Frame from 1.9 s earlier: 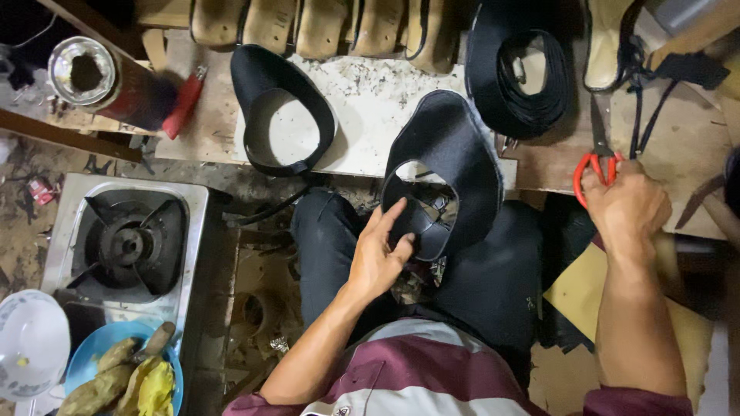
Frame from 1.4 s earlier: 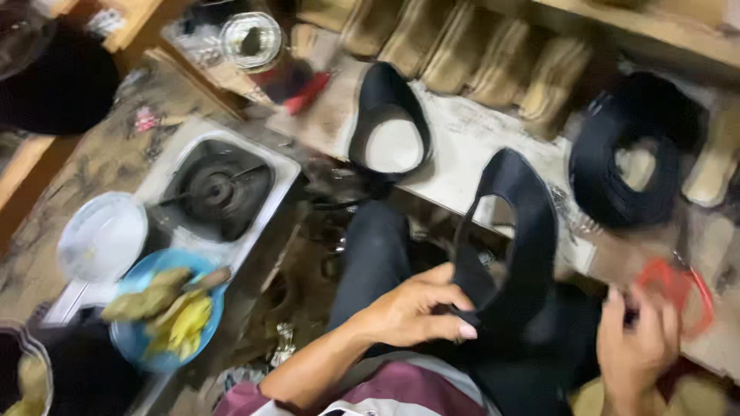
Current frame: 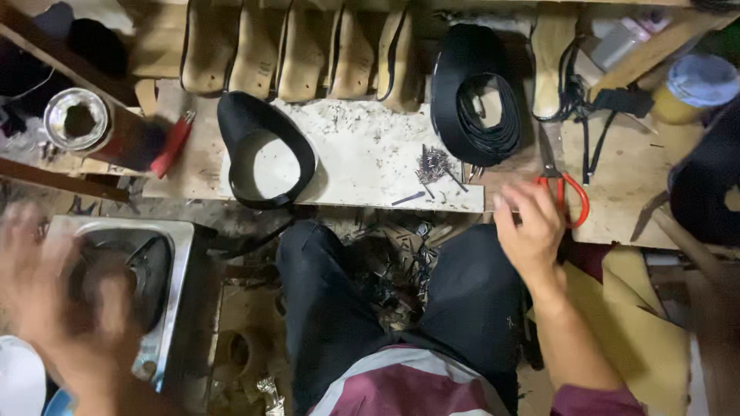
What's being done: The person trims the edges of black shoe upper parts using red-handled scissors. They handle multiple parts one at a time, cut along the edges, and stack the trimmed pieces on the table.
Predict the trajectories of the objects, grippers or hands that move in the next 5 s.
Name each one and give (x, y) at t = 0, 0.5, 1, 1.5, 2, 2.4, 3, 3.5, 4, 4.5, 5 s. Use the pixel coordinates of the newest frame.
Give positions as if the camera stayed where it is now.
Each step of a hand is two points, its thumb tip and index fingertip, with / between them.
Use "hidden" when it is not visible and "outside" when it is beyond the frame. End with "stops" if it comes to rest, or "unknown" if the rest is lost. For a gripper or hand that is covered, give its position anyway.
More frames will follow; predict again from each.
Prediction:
red-handled scissors: (553, 176) (553, 176) (553, 176) (552, 176) (556, 187) (447, 265) (447, 297) (450, 308) (448, 305) (444, 303) (439, 295)
black shoe upper: (472, 87) (490, 95) (334, 226) (308, 291) (320, 314) (360, 310) (336, 307) (341, 300) (341, 295) (334, 298) (346, 302)
left hand: (122, 260)/(91, 230) (331, 289)/(333, 267) (380, 282)/(388, 275) (373, 265)/(361, 265) (365, 267)/(374, 255) (398, 262)/(402, 249) (377, 274)/(365, 244) (377, 267)/(371, 240) (378, 269)/(362, 234) (378, 269)/(357, 229) (389, 274)/(377, 240)
right hand: (499, 199)/(507, 188) (495, 180)/(499, 174) (447, 289)/(446, 288) (551, 205)/(566, 196) (555, 215)/(571, 191) (427, 298)/(437, 282) (439, 322)/(457, 295) (452, 340)/(473, 309) (448, 334)/(470, 304) (443, 331)/(469, 307) (437, 325)/(460, 295)

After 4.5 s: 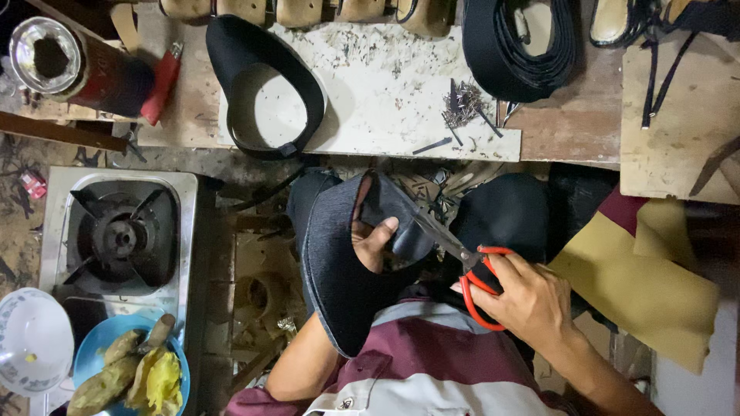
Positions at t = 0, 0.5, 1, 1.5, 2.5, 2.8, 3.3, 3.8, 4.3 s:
red-handled scissors: (467, 260) (462, 252) (464, 254) (464, 251) (462, 240) (462, 239) (461, 235) (477, 237) (547, 191)
black shoe upper: (350, 257) (363, 261) (372, 264) (364, 255) (360, 250) (363, 252) (373, 254) (346, 251) (416, 271)
left hand: (395, 222)/(373, 180) (408, 228)/(395, 191) (408, 230)/(410, 210) (396, 223)/(388, 189) (402, 222)/(380, 180) (407, 226)/(385, 187) (408, 233)/(392, 191) (388, 215)/(360, 176) (401, 263)/(410, 250)
right hand: (463, 286)/(492, 263) (457, 280)/(483, 251) (462, 284)/(468, 272) (458, 280)/(483, 258) (453, 266)/(480, 235) (456, 268)/(481, 237) (457, 263)/(482, 230) (456, 263)/(469, 239) (480, 230)/(504, 198)

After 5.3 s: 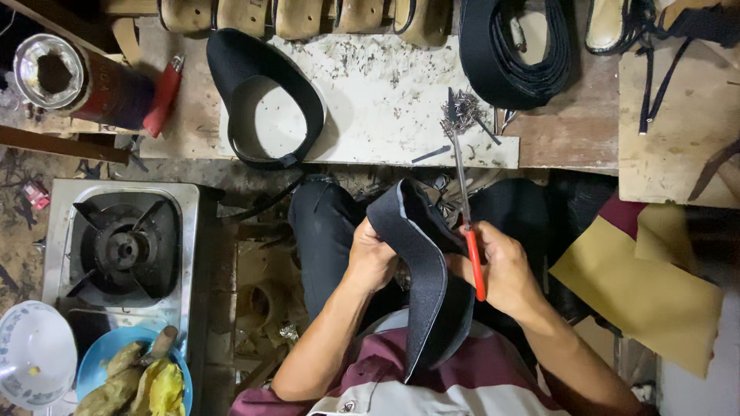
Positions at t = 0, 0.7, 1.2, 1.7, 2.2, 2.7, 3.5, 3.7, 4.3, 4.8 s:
red-handled scissors: (466, 214) (475, 258) (486, 254) (495, 251) (481, 256) (468, 281) (450, 259) stops
black shoe upper: (425, 272) (382, 253) (397, 227) (386, 226) (393, 232) (414, 228) (388, 233) (381, 249) (379, 259) (343, 239)
left hand: (414, 237)/(406, 216) (395, 227)/(381, 193) (392, 233)/(379, 177) (398, 237)/(388, 175) (395, 221)/(378, 178) (403, 233)/(381, 181) (379, 227)/(354, 174) (386, 223)/(362, 176) (369, 216)/(361, 189) (369, 233)/(366, 187)
right hand: (449, 264)/(462, 239) (469, 295)/(486, 254) (492, 288)/(507, 240) (506, 280)/(516, 233) (484, 293)/(498, 243) (445, 281)/(466, 253) (445, 284)/(465, 263) (442, 284)/(466, 259) (444, 282)/(468, 270) (442, 293)/(466, 267)

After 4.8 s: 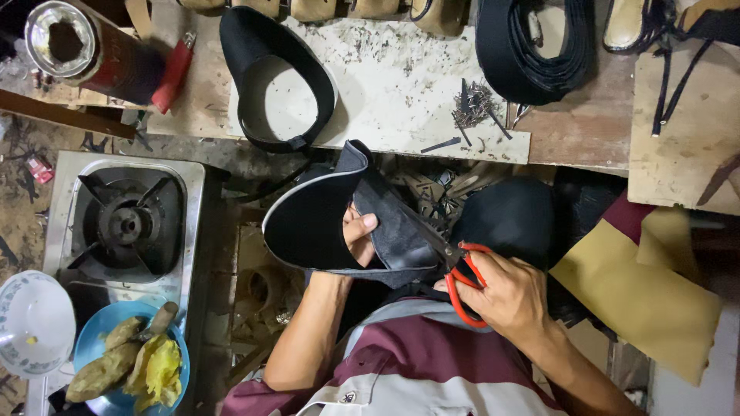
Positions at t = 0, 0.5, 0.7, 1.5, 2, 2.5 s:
red-handled scissors: (451, 257) (450, 249) (450, 248) (452, 248) (454, 244) (468, 240)
black shoe upper: (347, 225) (361, 258) (360, 258) (367, 266) (372, 262) (364, 257)
left hand: (374, 221)/(373, 176) (386, 222)/(373, 172) (386, 227)/(377, 180) (395, 225)/(393, 199) (399, 223)/(390, 190) (391, 229)/(384, 190)
right hand: (443, 285)/(468, 261) (446, 277)/(470, 252) (443, 280)/(467, 251) (448, 266)/(465, 252) (444, 271)/(466, 243) (455, 262)/(473, 252)

